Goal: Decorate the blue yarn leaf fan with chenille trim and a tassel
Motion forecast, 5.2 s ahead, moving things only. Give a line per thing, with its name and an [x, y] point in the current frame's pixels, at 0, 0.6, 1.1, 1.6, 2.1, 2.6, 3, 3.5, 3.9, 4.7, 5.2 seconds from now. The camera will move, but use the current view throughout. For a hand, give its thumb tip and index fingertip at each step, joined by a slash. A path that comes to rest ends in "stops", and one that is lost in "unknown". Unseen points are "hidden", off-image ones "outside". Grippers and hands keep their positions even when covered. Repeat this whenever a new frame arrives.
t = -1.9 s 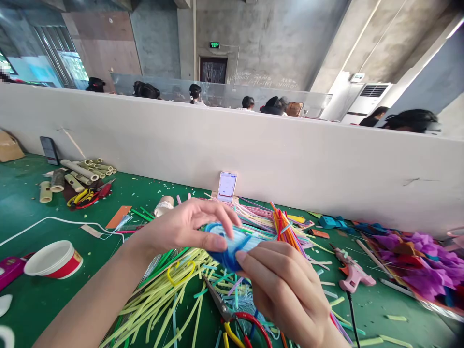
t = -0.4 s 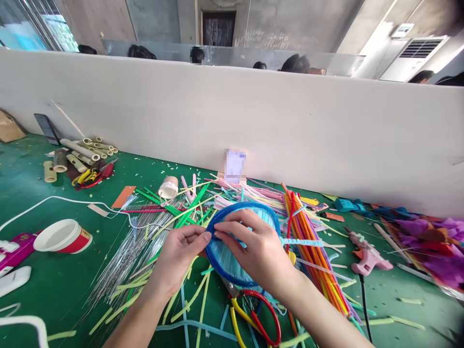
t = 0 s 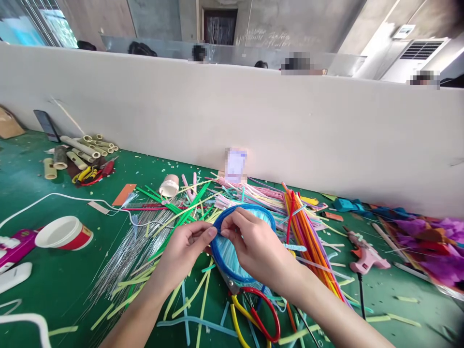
blue yarn leaf fan: [241, 244] [242, 243] [242, 244] [244, 245] [244, 242] [246, 241] [238, 244] [230, 276] [232, 276] [235, 270] [235, 265]
left hand: [219, 229]/[224, 231] [220, 231]/[225, 230] [220, 233]/[219, 240] [222, 240]/[221, 246] [222, 238]/[223, 242] [223, 237]/[223, 233] [217, 190]/[221, 182] [238, 222]/[241, 210] [245, 230]/[249, 220] [242, 230]/[248, 218] [240, 227]/[247, 215]
right hand: [229, 228]/[225, 237] [232, 228]/[225, 237] [229, 233]/[224, 231] [230, 231]/[224, 233] [231, 234]/[227, 237] [235, 236]/[232, 240] [256, 212]/[254, 203] [259, 222]/[250, 213] [253, 225]/[248, 232] [250, 225]/[247, 230] [247, 221]/[243, 222]

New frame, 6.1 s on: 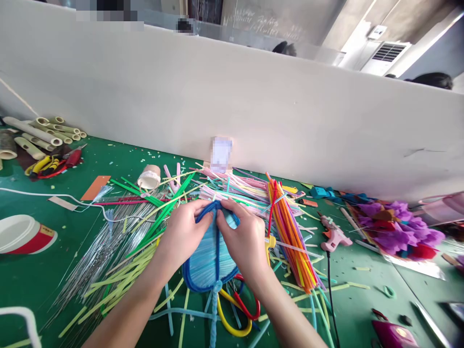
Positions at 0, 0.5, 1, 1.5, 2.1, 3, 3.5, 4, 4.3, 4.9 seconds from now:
left hand: [216, 210]/[221, 202] [215, 211]/[218, 203] [216, 212]/[222, 202] [218, 211]/[221, 200] [217, 210]/[220, 200] [217, 208]/[220, 199] [217, 208]/[219, 196] [222, 213]/[224, 196] [221, 212]/[225, 197] [225, 215]/[227, 203]
right hand: [221, 210]/[218, 203] [221, 207]/[219, 203] [223, 209]/[222, 203] [226, 206]/[222, 203] [227, 205]/[221, 202] [222, 210]/[215, 202] [221, 217]/[215, 202] [227, 206]/[226, 205] [226, 207]/[225, 203] [238, 214]/[238, 202]

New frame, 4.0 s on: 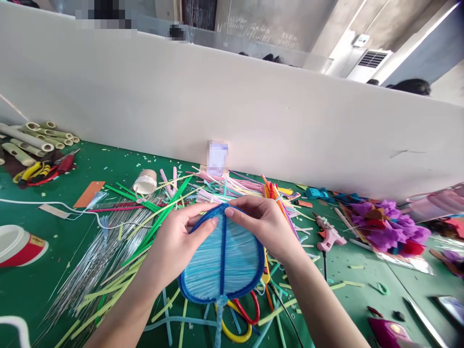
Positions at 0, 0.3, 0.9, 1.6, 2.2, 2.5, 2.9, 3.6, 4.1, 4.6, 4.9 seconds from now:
blue yarn leaf fan: [223, 255] [220, 255] [220, 249] [194, 202] [231, 178] [237, 174] [233, 182] [232, 188] [222, 191] [215, 195] [200, 199]
left hand: [220, 217]/[222, 200] [219, 217]/[222, 202] [223, 220]/[225, 208] [200, 241]/[209, 253] [216, 220]/[222, 214] [231, 220]/[233, 214] [233, 227]/[228, 215] [230, 233]/[227, 225] [229, 233]/[226, 214] [213, 215]/[211, 201] [198, 201]/[190, 187]
right hand: [225, 210]/[224, 209] [224, 211]/[223, 208] [236, 219]/[236, 207] [247, 242]/[238, 235] [244, 222]/[235, 227] [240, 221]/[232, 228] [240, 219]/[231, 225] [239, 226]/[229, 230] [234, 224]/[226, 234] [230, 225]/[225, 236] [228, 230]/[223, 245]

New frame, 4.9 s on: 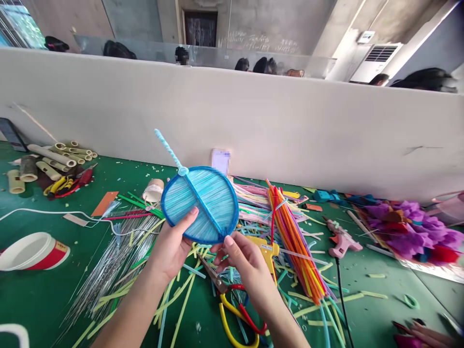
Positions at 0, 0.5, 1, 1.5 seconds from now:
blue yarn leaf fan: [201, 205] [192, 212] [196, 227] [192, 234]
left hand: [199, 206]/[193, 194] [194, 218]/[181, 205] [176, 229]/[172, 216] [173, 224]/[169, 216]
right hand: [226, 234]/[223, 249] [226, 232]/[223, 250] [230, 230]/[230, 245] [210, 235]/[211, 239]

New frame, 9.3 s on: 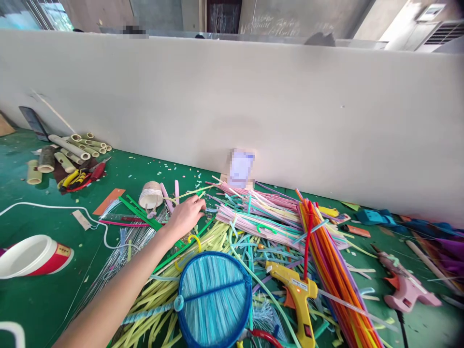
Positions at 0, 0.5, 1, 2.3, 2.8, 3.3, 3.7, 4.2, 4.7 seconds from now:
yellow hot glue gun: [297, 293] [297, 293] [297, 293] outside outside outside outside outside outside
left hand: [202, 212]/[205, 210] [203, 211]/[204, 213] [155, 321]/[158, 322] outside outside outside outside outside outside

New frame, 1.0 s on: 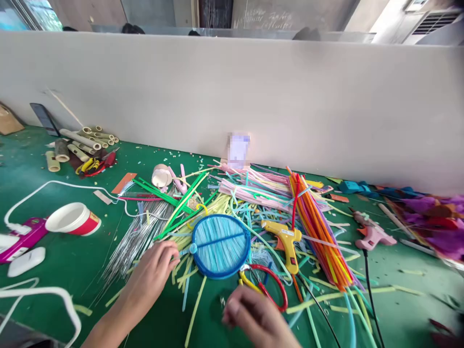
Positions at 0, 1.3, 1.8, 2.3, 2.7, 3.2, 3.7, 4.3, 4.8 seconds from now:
yellow hot glue gun: [286, 239] [271, 284] [278, 309] [277, 311] [276, 313] [286, 314] [285, 286] [287, 271] [287, 273]
left hand: [177, 258]/[179, 260] [208, 314]/[215, 314] [207, 316]/[216, 314] [209, 315]/[215, 312] [209, 316]/[215, 314] [208, 312]/[211, 312] [215, 310]/[222, 310] [222, 306]/[233, 303] [224, 307]/[237, 300]
right hand: [242, 293]/[237, 308] [272, 297]/[284, 290] [283, 317]/[289, 317] [287, 320]/[288, 316] [285, 319]/[287, 321] [281, 320]/[299, 326] [274, 299]/[295, 300] [277, 284]/[292, 284] [276, 285]/[293, 286]

